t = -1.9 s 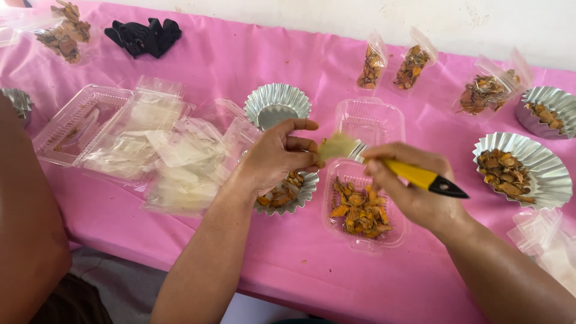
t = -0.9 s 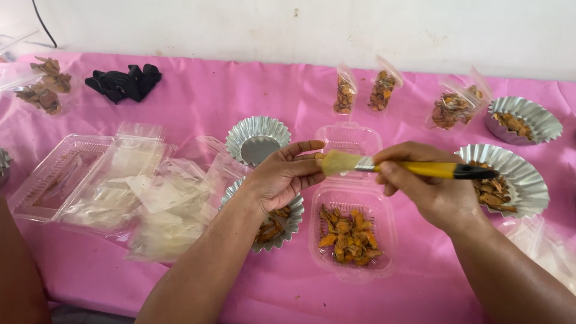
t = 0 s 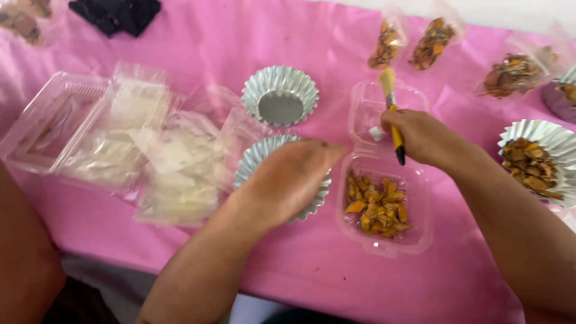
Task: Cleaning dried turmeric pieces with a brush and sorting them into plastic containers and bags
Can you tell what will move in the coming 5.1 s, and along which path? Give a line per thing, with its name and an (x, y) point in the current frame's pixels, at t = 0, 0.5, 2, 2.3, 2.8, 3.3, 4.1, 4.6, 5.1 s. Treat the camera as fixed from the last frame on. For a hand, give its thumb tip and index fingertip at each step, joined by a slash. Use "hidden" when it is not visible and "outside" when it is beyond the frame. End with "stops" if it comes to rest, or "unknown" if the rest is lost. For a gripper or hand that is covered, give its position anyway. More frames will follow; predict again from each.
yellow-handled paintbrush: (393, 119) (394, 112) (408, 148) (412, 127) (416, 123) (445, 141) (506, 120) (483, 122) (481, 125)
dried turmeric piece: hidden hidden (337, 116) (359, 123) (378, 126) (364, 124) (382, 155) hidden hidden
left hand: (321, 176)/(341, 174) (270, 182)/(281, 178) (327, 119)/(333, 90) (341, 120)/(352, 88) (318, 133)/(332, 84) (355, 124)/(369, 123) (370, 164)/(375, 160) (268, 180)/(281, 183) (281, 181)/(286, 179)
right hand: (402, 142)/(386, 129) (404, 128)/(390, 131) (395, 152)/(377, 134) (386, 132)/(381, 115) (384, 134)/(391, 108) (421, 154)/(425, 119) (477, 104)/(464, 92) (463, 104)/(449, 93) (460, 107)/(445, 95)

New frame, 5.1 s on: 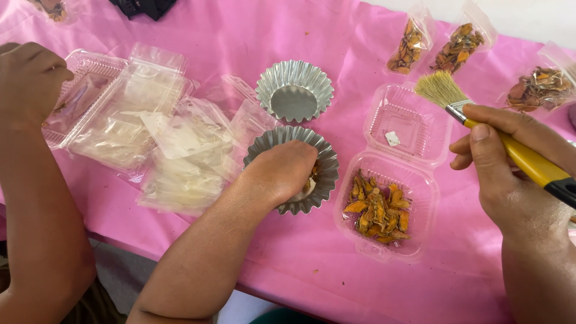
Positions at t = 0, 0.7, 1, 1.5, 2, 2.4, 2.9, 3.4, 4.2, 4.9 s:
yellow-handled paintbrush: (504, 142) (500, 140) (498, 147) (466, 172) (413, 206) (425, 189) (439, 206) (525, 194) (504, 187) (430, 185)
dried turmeric piece: hidden hidden hidden (317, 140) (344, 141) (346, 132) (349, 120) (384, 165) hidden hidden
left hand: (286, 180)/(291, 179) (284, 170)/(295, 170) (269, 150)/(302, 132) (305, 142)/(328, 121) (338, 148)/(351, 115) (350, 136)/(354, 104) (348, 121)/(348, 94) (377, 175)/(390, 141) (290, 199)/(303, 194) (332, 153)/(351, 126)
right hand: (483, 121)/(468, 107) (483, 123)/(468, 108) (473, 125)/(463, 109) (439, 165)/(426, 146) (385, 204)/(367, 185) (398, 188)/(383, 170) (401, 207)/(384, 185) (524, 203)/(489, 176) (488, 193)/(464, 167) (405, 190)/(390, 170)

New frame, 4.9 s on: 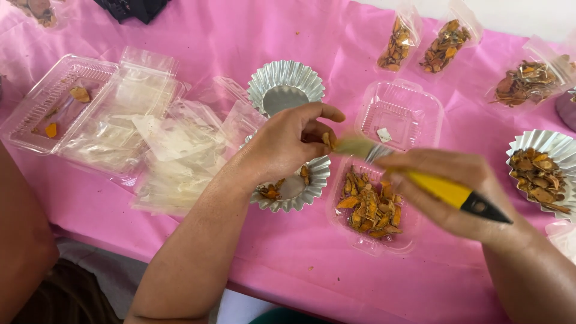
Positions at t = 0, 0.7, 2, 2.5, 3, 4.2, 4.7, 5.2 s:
yellow-handled paintbrush: (421, 180) (442, 195) (477, 162) (418, 218) (401, 195) (437, 164) (435, 166) (431, 200)
left hand: (325, 151)/(343, 124) (333, 154)/(349, 117) (268, 184)/(279, 183) (308, 149)/(308, 162) (326, 148)/(330, 151) (289, 173)/(288, 175) (284, 174)/(291, 178) (321, 143)/(324, 145)
right hand: (397, 185)/(381, 166) (412, 199)/(382, 184) (453, 161)/(436, 142) (388, 213)/(370, 204) (382, 202)/(368, 182) (421, 156)/(407, 144) (418, 156)/(405, 144) (394, 206)/(374, 186)

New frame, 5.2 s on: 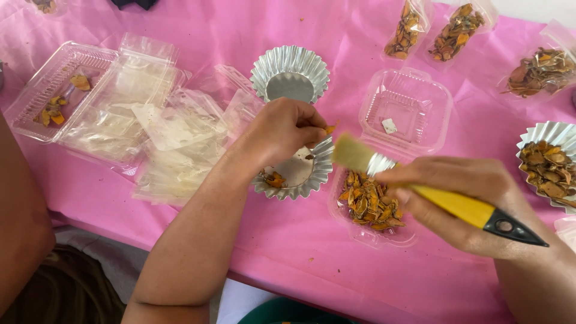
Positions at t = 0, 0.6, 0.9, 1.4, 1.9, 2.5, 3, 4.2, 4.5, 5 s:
yellow-handled paintbrush: (436, 193) (488, 129) (466, 145) (480, 150) (480, 148) (460, 164) (412, 192) (488, 147) (471, 152) (442, 162)
dried turmeric piece: (329, 130) (357, 140) hidden hidden hidden hidden hidden hidden hidden hidden
dried turmeric piece: hidden hidden hidden hidden hidden (287, 135) (301, 137) hidden hidden hidden
left hand: (324, 133)/(327, 136) (349, 147)/(355, 143) (356, 178)/(356, 187) (280, 182)/(286, 182) (271, 149)/(294, 146) (283, 131)/(300, 115) (300, 136)/(309, 116) (343, 166)/(384, 162) (264, 154)/(279, 160) (271, 160)/(281, 160)
right hand: (398, 198)/(376, 179) (453, 121)/(448, 98) (443, 136)/(432, 120) (448, 135)/(435, 116) (449, 135)/(442, 117) (425, 159)/(412, 142) (382, 198)/(366, 178) (453, 136)/(439, 120) (438, 139)/(426, 122) (414, 156)/(403, 138)

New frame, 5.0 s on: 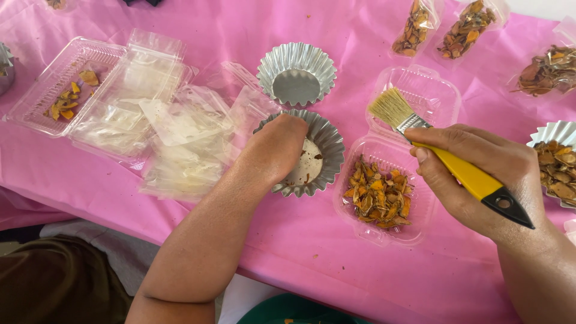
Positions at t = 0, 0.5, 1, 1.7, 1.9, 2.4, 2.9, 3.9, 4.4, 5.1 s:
yellow-handled paintbrush: (450, 158) (449, 160) (444, 160) (441, 152) (451, 177) (479, 137) (476, 139) (478, 149) (485, 154) (485, 151)
fluted metal tin: (299, 154) (299, 154) (299, 154) (299, 154) (299, 154) (299, 154) (299, 154) (299, 154) (284, 152) (290, 154)
dried turmeric piece: hidden hidden hidden (344, 141) (347, 143) (357, 146) hidden hidden hidden hidden
left hand: (275, 156)/(286, 156) (271, 152)/(283, 154) (292, 179)/(301, 180) (340, 147)/(341, 144) (340, 145)/(350, 136) (351, 153)/(358, 143) (360, 188)/(389, 189) (253, 158)/(262, 160) (253, 169)/(267, 162) (257, 150)/(269, 150)
right hand: (421, 153)/(410, 134) (421, 155)/(410, 137) (417, 153)/(407, 137) (413, 151)/(404, 135) (413, 177)/(394, 161) (438, 127)/(430, 114) (451, 129)/(435, 117) (448, 134)/(433, 122) (454, 140)/(440, 125) (456, 139)/(444, 124)

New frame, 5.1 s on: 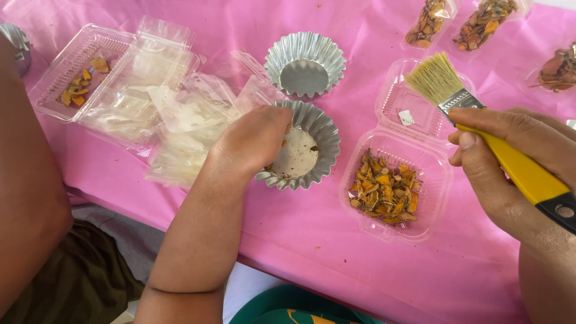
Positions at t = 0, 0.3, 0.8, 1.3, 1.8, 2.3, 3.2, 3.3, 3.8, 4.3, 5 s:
yellow-handled paintbrush: (495, 144) (492, 144) (512, 148) (532, 150) (536, 162) (551, 167) (553, 146) (550, 179) (553, 153) (536, 152) (521, 149)
fluted metal tin: (295, 146) (281, 142) (284, 142) (285, 139) (284, 137) (288, 136) (301, 159) (301, 159) (301, 159) (295, 154) (278, 181)
left hand: (263, 141)/(274, 141) (268, 168)/(280, 136) (254, 170)/(266, 155) (250, 151)/(262, 150) (255, 155)/(270, 150) (266, 141)/(273, 142) (368, 141)/(372, 139) (365, 138)/(369, 137) (379, 167)/(393, 173) (255, 151)/(241, 149) (235, 184)/(241, 176)
right hand: (465, 131)/(453, 115) (461, 135)/(449, 115) (487, 147)/(476, 118) (505, 156)/(496, 122) (503, 149)/(493, 124) (512, 147)/(505, 124) (495, 140)/(488, 116) (493, 182)/(468, 157) (511, 132)/(495, 111) (504, 138)/(493, 117) (494, 147)/(487, 120)

